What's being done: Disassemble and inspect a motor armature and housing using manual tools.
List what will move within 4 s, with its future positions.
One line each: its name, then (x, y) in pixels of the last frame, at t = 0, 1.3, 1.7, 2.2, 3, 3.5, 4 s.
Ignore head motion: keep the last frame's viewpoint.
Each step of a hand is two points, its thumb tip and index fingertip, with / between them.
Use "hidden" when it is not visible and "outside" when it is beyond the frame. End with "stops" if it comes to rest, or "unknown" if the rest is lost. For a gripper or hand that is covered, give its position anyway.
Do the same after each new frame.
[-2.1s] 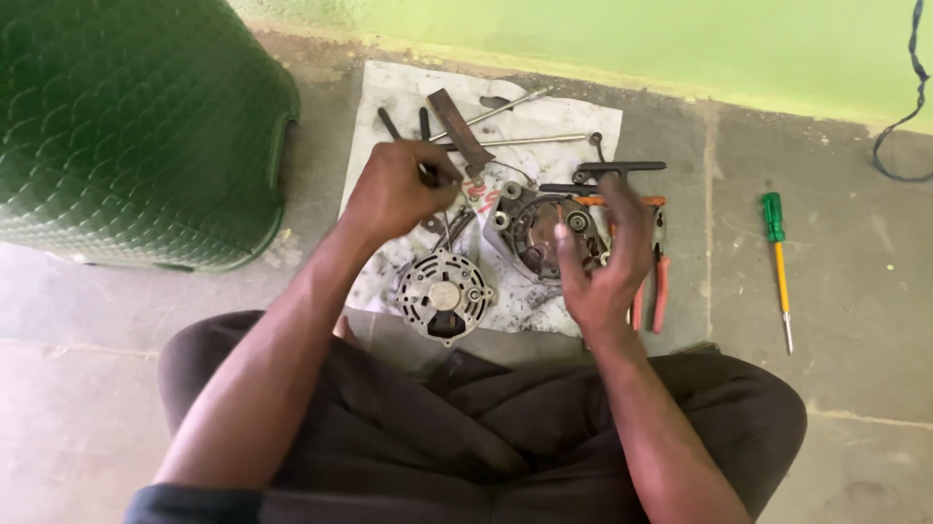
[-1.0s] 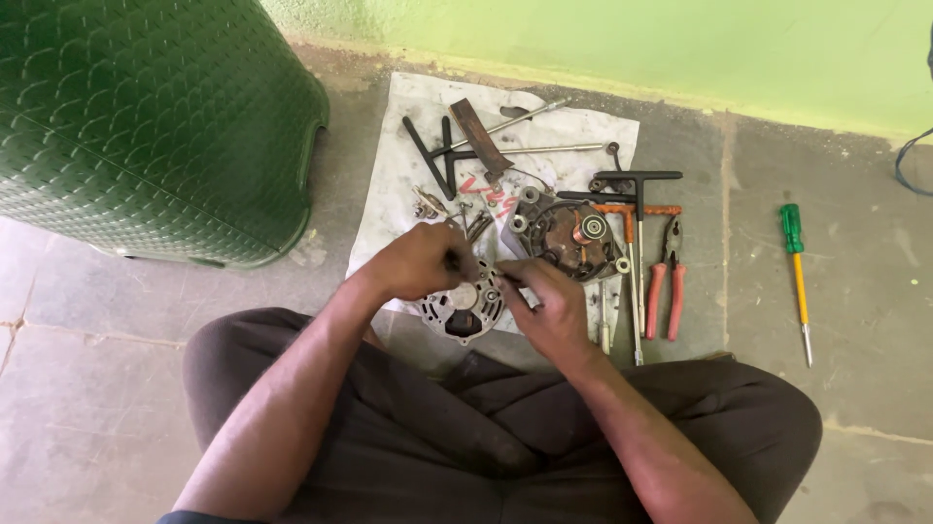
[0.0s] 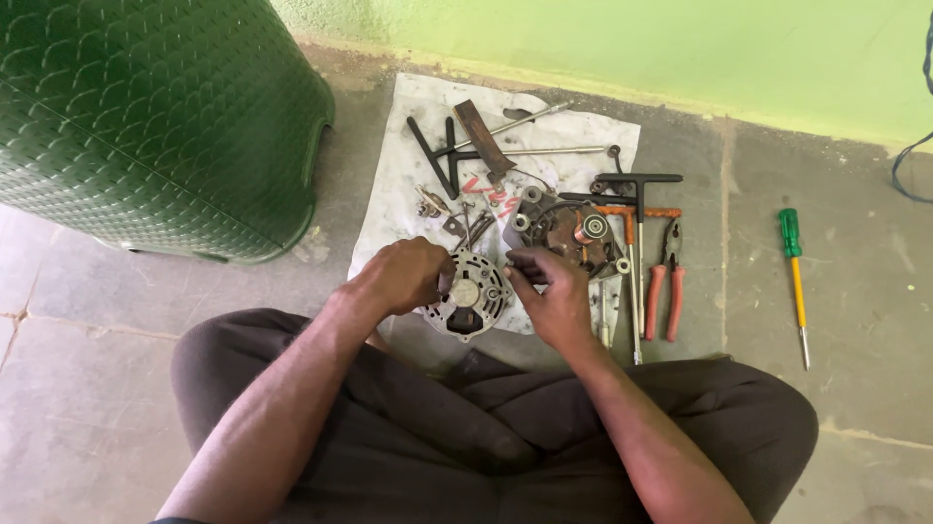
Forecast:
small metal nut: hidden hidden (506, 286) (432, 296) (423, 289) (419, 290) hidden
left hand: (431, 295)/(444, 286) (427, 290)/(435, 286) (429, 242)/(438, 235) (427, 203)/(430, 195) (429, 207)/(428, 201) (434, 209)/(441, 206) (433, 219)/(435, 219)
right hand: (507, 273)/(511, 255) (499, 297)/(496, 282) (502, 291)/(503, 276) (436, 304)/(432, 291) (444, 304)/(424, 290) (424, 302)/(423, 290) (450, 311)/(421, 294)

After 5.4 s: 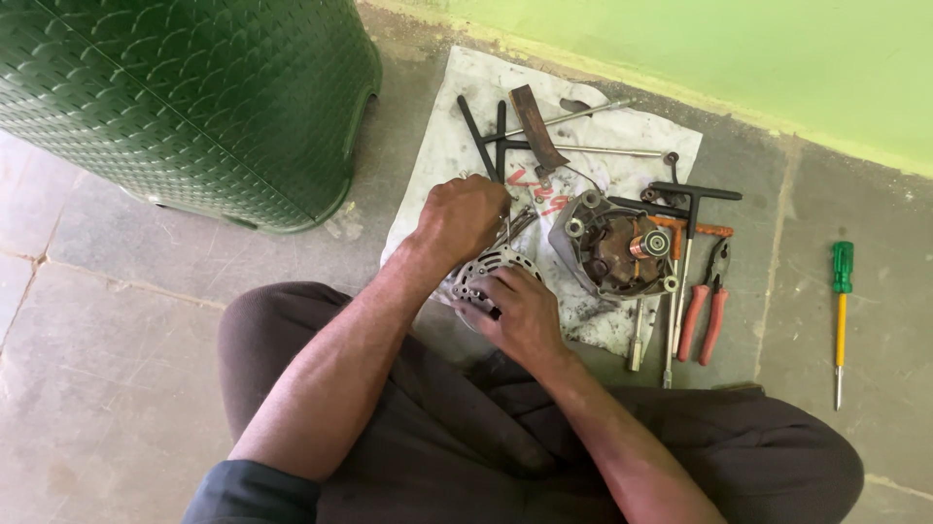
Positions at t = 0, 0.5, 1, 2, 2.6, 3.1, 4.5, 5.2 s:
right hand: (462, 301)/(476, 287) (479, 310)/(477, 288) (469, 304)/(486, 293) (476, 301)/(477, 264) (477, 304)/(473, 286) (465, 301)/(479, 285) (468, 299)/(471, 279) (469, 303)/(469, 273)

